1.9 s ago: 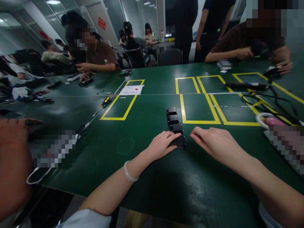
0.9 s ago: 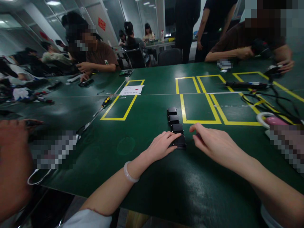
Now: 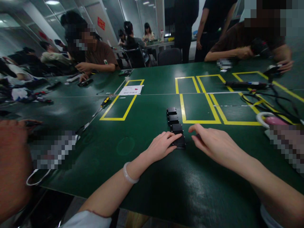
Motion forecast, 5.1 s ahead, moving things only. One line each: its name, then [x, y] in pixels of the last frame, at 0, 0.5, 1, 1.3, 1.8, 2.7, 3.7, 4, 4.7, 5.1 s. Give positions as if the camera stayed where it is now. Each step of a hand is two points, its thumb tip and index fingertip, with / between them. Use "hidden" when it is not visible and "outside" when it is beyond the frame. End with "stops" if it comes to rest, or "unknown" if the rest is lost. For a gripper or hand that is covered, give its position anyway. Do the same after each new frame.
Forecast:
left hand: [176, 147]/[182, 135] [176, 147]/[182, 135] [176, 147]/[182, 136] [176, 147]/[182, 135] [176, 147]/[182, 135] [176, 147]/[182, 135] [176, 147]/[182, 136] [176, 147]/[182, 135] [176, 147]/[178, 129] [176, 147]/[183, 136]

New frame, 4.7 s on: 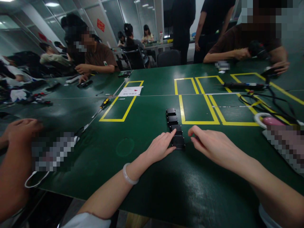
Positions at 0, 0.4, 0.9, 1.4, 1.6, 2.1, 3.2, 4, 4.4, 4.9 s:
left hand: [175, 148]/[178, 130] [175, 147]/[182, 137] stops

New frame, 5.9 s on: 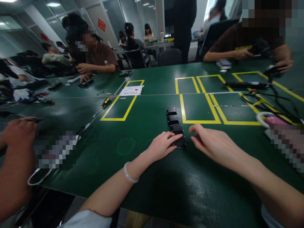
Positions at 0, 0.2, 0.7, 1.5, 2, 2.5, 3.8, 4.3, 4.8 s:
right hand: [193, 138]/[191, 134] [191, 138]/[193, 136] [193, 137]/[193, 136] [192, 138]/[193, 138] [193, 139]/[192, 138] [192, 139]/[193, 139] [190, 140]/[194, 141] [191, 139]/[196, 143] [189, 140]/[193, 140]

